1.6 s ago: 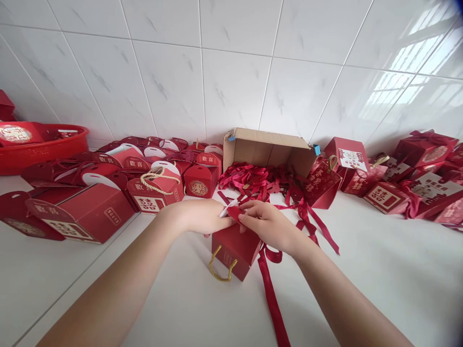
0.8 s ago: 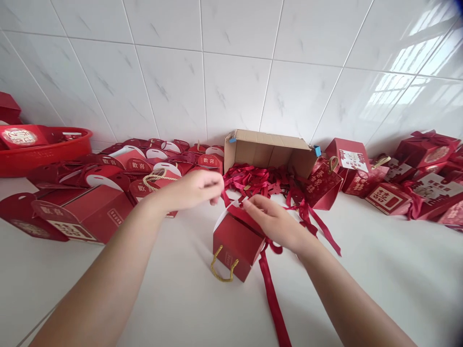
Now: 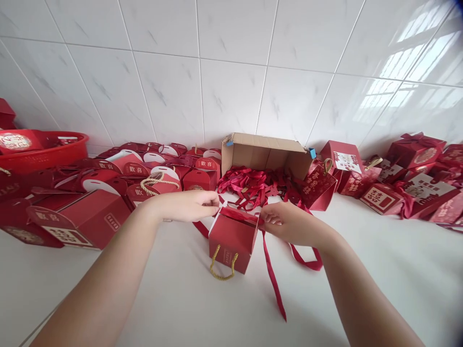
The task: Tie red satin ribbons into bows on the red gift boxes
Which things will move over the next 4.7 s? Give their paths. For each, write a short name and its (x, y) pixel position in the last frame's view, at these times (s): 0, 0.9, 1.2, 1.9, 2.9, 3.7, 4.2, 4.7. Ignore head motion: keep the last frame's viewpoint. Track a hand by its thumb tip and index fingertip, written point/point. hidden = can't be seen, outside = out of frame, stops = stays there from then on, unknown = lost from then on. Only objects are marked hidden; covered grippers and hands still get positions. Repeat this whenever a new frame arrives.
red gift box with gold cord handles: (233, 241) (240, 239) (240, 240) (242, 242) (246, 264) (246, 280) (243, 296) (245, 295)
red satin ribbon: (239, 215) (241, 214) (242, 215) (244, 215) (247, 227) (248, 242) (246, 256) (247, 261)
left hand: (223, 212)/(216, 217) (223, 213)/(213, 214) (222, 219)/(216, 224) (196, 180)/(180, 198) (209, 157)/(214, 138) (200, 148)/(189, 162) (192, 145)/(189, 138) (184, 138)/(183, 134)
right hand: (265, 227)/(267, 230) (266, 216)/(284, 227) (266, 218)/(290, 229) (300, 188)/(289, 202) (373, 167)/(319, 156) (322, 178)/(318, 159) (326, 180)/(327, 163) (324, 185)/(334, 173)

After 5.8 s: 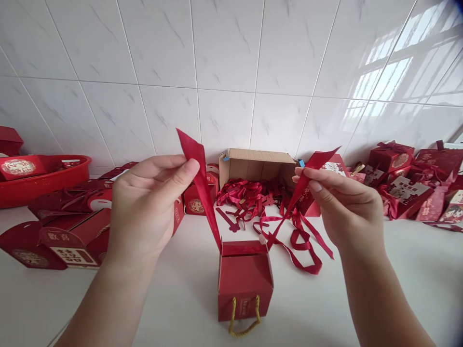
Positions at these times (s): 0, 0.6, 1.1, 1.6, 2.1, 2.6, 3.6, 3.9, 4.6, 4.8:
red gift box with gold cord handles: (245, 283) (249, 276) (249, 276) (248, 281) (248, 281) (248, 281) (251, 301) (250, 295) (253, 292) (253, 290)
left hand: (194, 166)/(186, 158) (195, 162)/(189, 156) (202, 165)/(201, 161) (256, 203)/(252, 201) (255, 211)/(249, 193) (240, 193)/(243, 195) (171, 271)/(178, 251) (168, 281)/(178, 263) (155, 277)/(174, 253) (150, 280)/(166, 257)
right hand: (311, 184)/(310, 170) (317, 180)/(319, 168) (310, 182)/(310, 167) (276, 196)/(271, 191) (264, 211)/(256, 211) (271, 217)/(248, 219) (313, 250)/(314, 250) (312, 254)/(315, 254) (326, 258)/(333, 257) (335, 263)/(343, 262)

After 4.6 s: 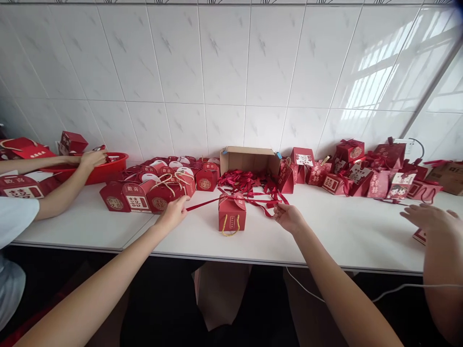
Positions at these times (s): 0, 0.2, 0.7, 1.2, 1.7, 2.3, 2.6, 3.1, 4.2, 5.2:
red satin ribbon: (232, 197) (233, 201) (232, 202) (230, 206) (230, 202) (237, 202) (236, 201) (233, 203) (247, 192) (242, 192)
left hand: (182, 209)/(191, 201) (179, 213)/(186, 204) (178, 216)/(185, 210) (190, 209)/(193, 205) (222, 196)/(217, 204) (227, 197)/(219, 204) (225, 198)/(218, 204) (223, 201)/(217, 210) (245, 196)/(244, 191) (237, 191)/(239, 190)
right hand: (278, 205)/(280, 203) (283, 208)/(286, 206) (284, 207)/(284, 207) (247, 192)/(247, 184) (239, 202)/(243, 195) (248, 198)/(249, 212) (248, 198)/(249, 211) (245, 203)/(252, 209) (251, 192)/(247, 194) (257, 186)/(253, 194)

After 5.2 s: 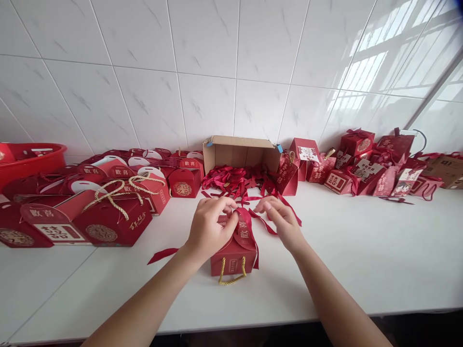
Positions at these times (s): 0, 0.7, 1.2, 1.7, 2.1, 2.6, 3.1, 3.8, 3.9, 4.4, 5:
red gift box with gold cord handles: (234, 249) (232, 250) (234, 249) (237, 250) (236, 249) (230, 251) (228, 252) (229, 255) (229, 255) (228, 257) (226, 252)
red satin ribbon: (240, 214) (235, 220) (234, 225) (233, 226) (243, 216) (234, 221) (235, 221) (233, 226) (232, 225) (234, 221) (235, 226)
left hand: (232, 212)/(236, 211) (230, 215)/(231, 213) (211, 209)/(210, 228) (219, 212)/(206, 232) (260, 190)/(263, 201) (229, 214)/(227, 219) (229, 218)/(227, 222) (230, 227)/(230, 229) (229, 227)/(228, 229) (231, 222)/(231, 219) (230, 226)/(232, 229)
right hand: (265, 203)/(257, 216) (237, 223)/(234, 225) (237, 227)/(239, 215) (236, 222)/(241, 228) (235, 224)/(235, 235) (237, 219)/(240, 237) (239, 221)/(248, 220) (236, 229)/(231, 227) (233, 233)/(230, 230) (233, 230)/(227, 240) (240, 229)/(234, 234)

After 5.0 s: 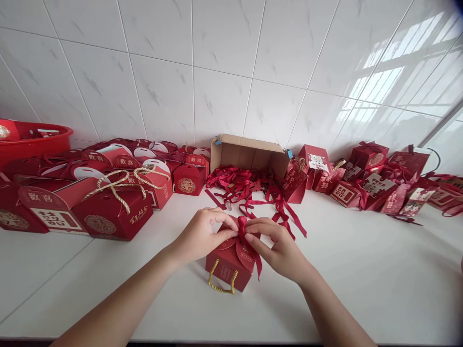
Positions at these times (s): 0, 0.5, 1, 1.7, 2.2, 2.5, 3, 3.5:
red satin ribbon: (242, 231) (241, 238) (241, 239) (241, 245) (237, 248) (236, 252) (238, 245) (240, 245)
left hand: (237, 230)/(239, 234) (237, 230)/(240, 236) (235, 232)/(238, 237) (232, 229)/(239, 231) (230, 236)/(230, 237) (238, 242)/(229, 247) (235, 233)/(225, 239) (245, 231)/(230, 240)
right hand: (248, 235)/(241, 240) (257, 236)/(244, 221) (252, 244)/(243, 231) (255, 235)/(238, 237) (247, 248)/(230, 251) (247, 245)/(229, 256) (250, 244)/(232, 255) (251, 242)/(233, 259)

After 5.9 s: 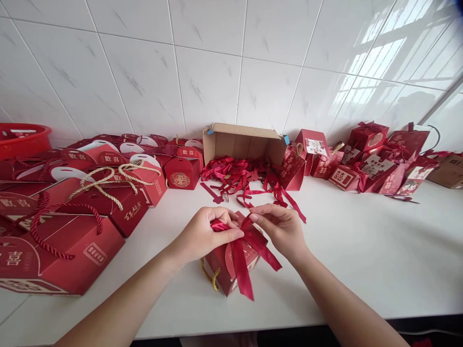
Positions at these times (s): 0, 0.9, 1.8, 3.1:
red gift box with gold cord handles: (231, 260) (240, 258) (295, 205) (369, 189)
red satin ribbon: (242, 234) (248, 233) (300, 190) (373, 179)
left hand: (244, 232)/(225, 235) (243, 231)/(216, 234) (217, 191)/(216, 196) unknown
right hand: (250, 217)/(249, 214) (254, 213)/(254, 210) (299, 216)/(312, 190) (300, 233)/(293, 232)

